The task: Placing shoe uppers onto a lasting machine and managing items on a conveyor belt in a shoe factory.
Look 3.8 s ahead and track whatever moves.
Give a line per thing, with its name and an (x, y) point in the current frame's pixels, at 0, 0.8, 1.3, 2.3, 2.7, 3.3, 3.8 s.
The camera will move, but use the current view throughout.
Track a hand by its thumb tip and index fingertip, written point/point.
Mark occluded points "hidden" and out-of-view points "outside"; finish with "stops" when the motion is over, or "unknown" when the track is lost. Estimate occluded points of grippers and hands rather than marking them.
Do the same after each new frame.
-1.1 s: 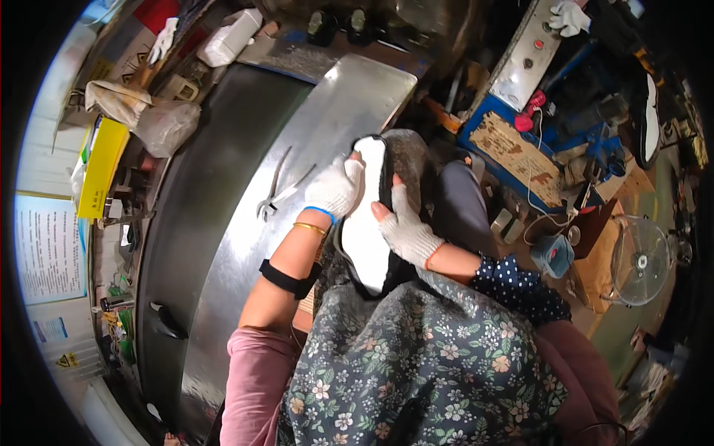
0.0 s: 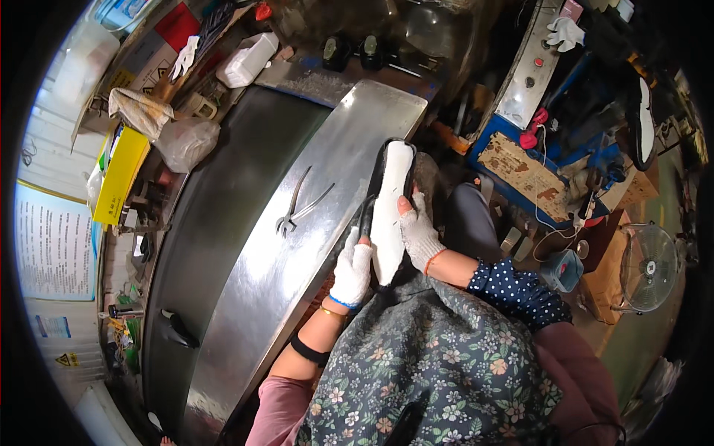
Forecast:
black leather shoe on a green last with white insole: (389, 212) (311, 192) (311, 192) (308, 196) (523, 91) (646, 96) (646, 93)
black leather shoe on a green last with white insole: (643, 119) (645, 101) (487, 132) (388, 65) stops
left hand: (369, 245)/(356, 231) (359, 268)/(355, 246) (414, 188)/(412, 165) (311, 191)/(298, 182) (400, 245)/(394, 210) (400, 251)/(401, 233) (374, 244)/(369, 235)
right hand: (401, 196)/(409, 186) (634, 121)/(648, 113) (511, 220)/(547, 144) (348, 177)/(353, 147) (544, 152)/(552, 106) (632, 127)/(640, 106) (631, 113)/(641, 101)

